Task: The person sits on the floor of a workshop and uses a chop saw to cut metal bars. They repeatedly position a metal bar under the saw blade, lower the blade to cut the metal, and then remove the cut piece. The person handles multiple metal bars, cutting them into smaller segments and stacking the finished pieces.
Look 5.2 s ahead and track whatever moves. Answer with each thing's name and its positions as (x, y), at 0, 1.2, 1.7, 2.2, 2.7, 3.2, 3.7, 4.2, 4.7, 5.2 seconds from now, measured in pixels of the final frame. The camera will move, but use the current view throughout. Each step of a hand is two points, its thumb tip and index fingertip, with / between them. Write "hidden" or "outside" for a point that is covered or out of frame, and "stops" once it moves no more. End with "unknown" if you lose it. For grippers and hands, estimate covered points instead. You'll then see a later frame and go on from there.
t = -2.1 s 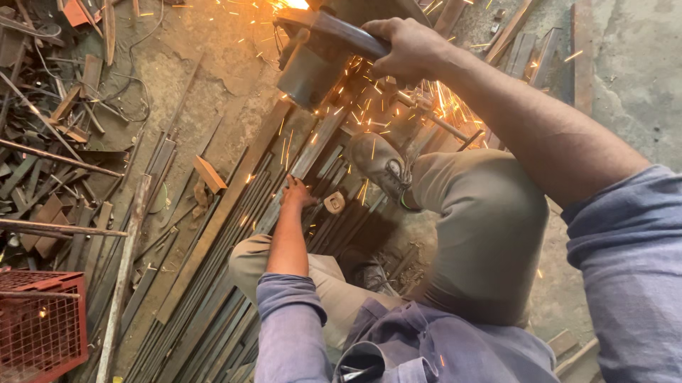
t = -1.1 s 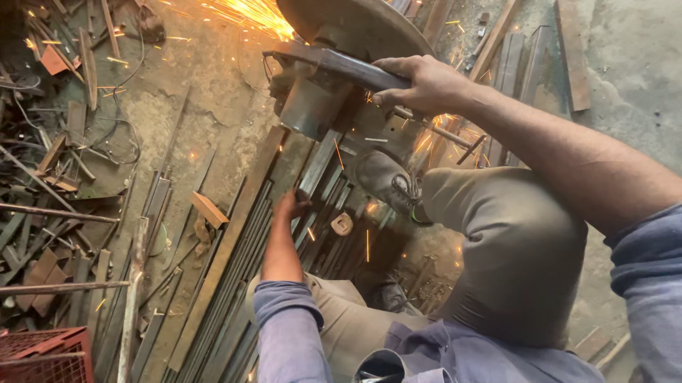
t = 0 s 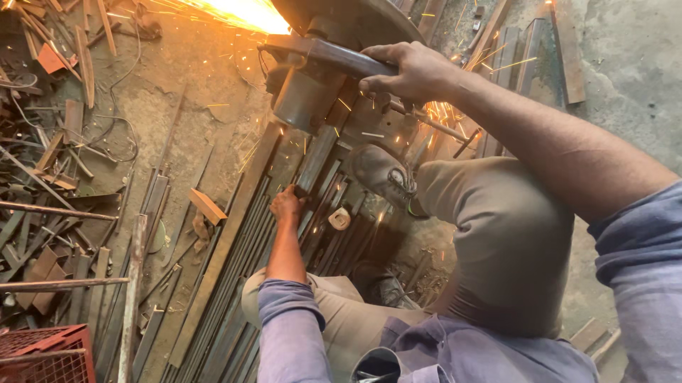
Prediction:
chop saw with green disc: (325, 60) (327, 49) (276, 35) (282, 28) (301, 16) (295, 6) outside outside outside outside
long square steel tube: (321, 149) (331, 142) (339, 128) (360, 91) (389, 52) stops
small tape measure: (339, 219) (339, 219) (339, 219) (339, 219) (339, 197) (338, 175) (297, 167) (300, 174) stops
left hand: (308, 198)/(294, 188) (310, 202)/(301, 193) (307, 213)/(295, 188) (335, 188)/(323, 172) (353, 206)/(352, 189) (337, 162)/(330, 164) (283, 149)/(288, 147) (290, 155)/(292, 158) (293, 155)/(294, 162) (294, 155)/(298, 158)
right hand: (363, 89)/(360, 53) (365, 34)/(368, 5) (290, 30)/(299, 26) outside outside outside outside outside outside outside

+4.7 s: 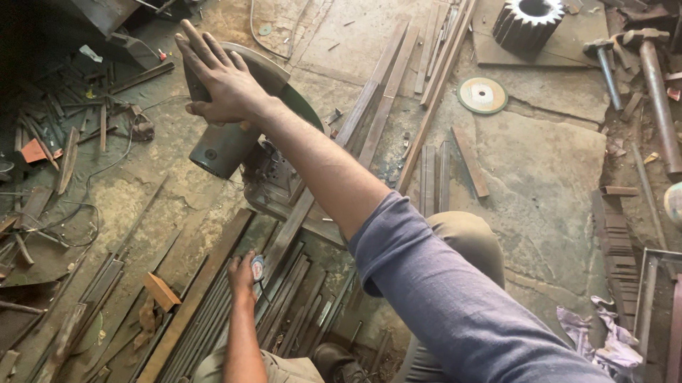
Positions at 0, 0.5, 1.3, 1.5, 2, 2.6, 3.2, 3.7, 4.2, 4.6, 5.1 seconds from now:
long square steel tube: (302, 209) (302, 209) (302, 209) (302, 209) (302, 209) (302, 209) (302, 209) (302, 209) (302, 209) (326, 154) (330, 145)
small tape measure: (257, 268) (259, 267) (263, 261) (274, 263) (283, 275) (258, 281) (260, 274) (263, 272) (263, 271) (268, 262) (276, 255)
left hand: (250, 250)/(251, 257) (252, 250)/(256, 253) (255, 248)/(262, 253) (281, 255)/(277, 254) (293, 274)/(280, 267) (266, 278)/(258, 278) (265, 272)/(259, 275) (269, 271)/(263, 274) (269, 269)/(264, 277) (275, 259)/(268, 263) (282, 253)/(275, 257)
right hand: (191, 111)/(177, 37) (184, 107)/(158, 28) (279, 244)/(279, 239) (286, 263)/(284, 260) (380, 182)/(377, 187) (355, 209)/(370, 199) (341, 245)/(353, 216) (335, 252)/(352, 217) stops

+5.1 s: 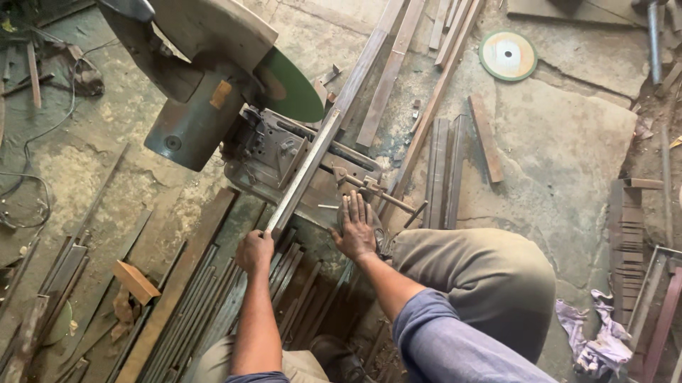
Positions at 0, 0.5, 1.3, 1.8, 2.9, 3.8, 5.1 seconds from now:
long square steel tube: (330, 126) (332, 124) (332, 123) (332, 124) (334, 129) (335, 122) (315, 167)
small tape measure: (263, 236) (266, 237) (266, 238) (262, 240) (265, 245) (265, 244) (267, 254)
white chalk stick: (328, 206) (328, 206) (328, 206) (328, 206) hidden hidden (303, 195)
left hand: (269, 231)/(261, 234) (270, 232)/(264, 236) (271, 233)/(264, 237) (268, 234)/(254, 236) (270, 242)/(261, 243) (270, 239)/(262, 243) (274, 249)/(260, 248)
right hand: (331, 231)/(347, 196) (327, 229)/(346, 191) (327, 230)/(346, 192) (332, 230)/(349, 196) (330, 212)/(329, 205) (323, 204)/(322, 201) (317, 194)/(310, 189)

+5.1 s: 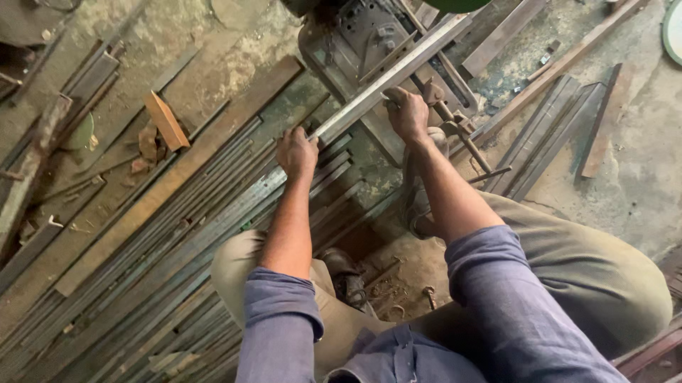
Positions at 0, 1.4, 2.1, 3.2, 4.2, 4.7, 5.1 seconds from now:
long square steel tube: (405, 68) (401, 67) (395, 66) (388, 60) (381, 69) (389, 69) (384, 79)
small tape measure: (307, 140) (316, 131) (313, 128) (333, 162) (341, 174) stops
white chalk stick: (386, 97) (351, 106) hidden (396, 56) (388, 95) (383, 114) (393, 124)
left hand: (316, 138)/(302, 132) (321, 131)/(307, 122) (321, 126)/(309, 120) (350, 148)/(333, 130) (325, 108)/(303, 89) (314, 129)/(292, 106) (287, 175)/(274, 149)
right hand: (390, 101)/(385, 92) (353, 108)/(353, 109) (392, 106)/(387, 99) (408, 63)/(402, 59) (428, 45)/(425, 49) (390, 117)/(385, 113) (400, 127)/(393, 119)

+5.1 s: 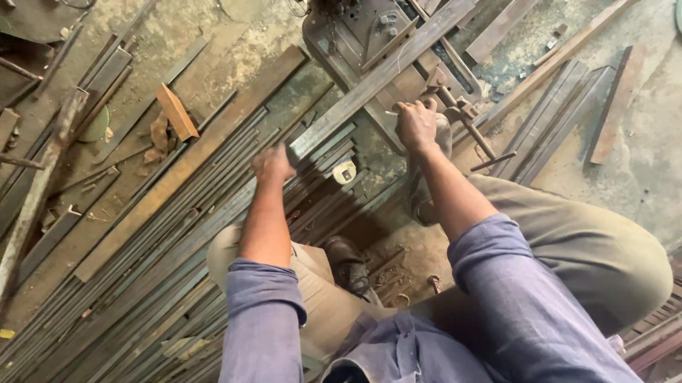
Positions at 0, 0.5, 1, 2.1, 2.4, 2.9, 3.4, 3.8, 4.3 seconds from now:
chop saw with green disc: (371, 34) (371, 34) hidden (405, 7) (410, 7) (411, 9) outside (412, 6) (413, 10)
long square steel tube: (386, 72) (393, 70) (386, 63) (354, 88) (355, 84) stops
left hand: (290, 169)/(278, 144) (305, 156)/(296, 134) (292, 146)/(285, 127) (301, 152)/(283, 135) stops
right hand: (401, 119)/(394, 111) (412, 109)/(407, 98) unknown

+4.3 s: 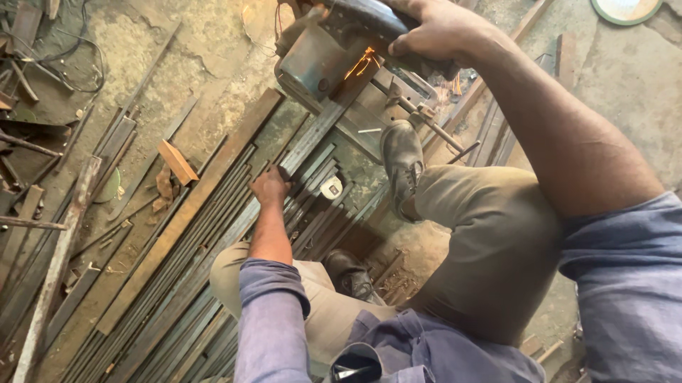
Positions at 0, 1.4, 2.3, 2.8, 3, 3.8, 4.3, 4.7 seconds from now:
long square steel tube: (330, 115) (320, 129) stops
left hand: (292, 186)/(273, 170) (278, 191)/(271, 179) (295, 180)/(278, 162) stops
right hand: (399, 53)/outside (405, 68)/(386, 9) (400, 73)/(382, 14) (409, 78)/(389, 20) (405, 82)/(388, 21) (416, 87)/(398, 27) (413, 82)/(396, 25) (411, 83)/(394, 27)

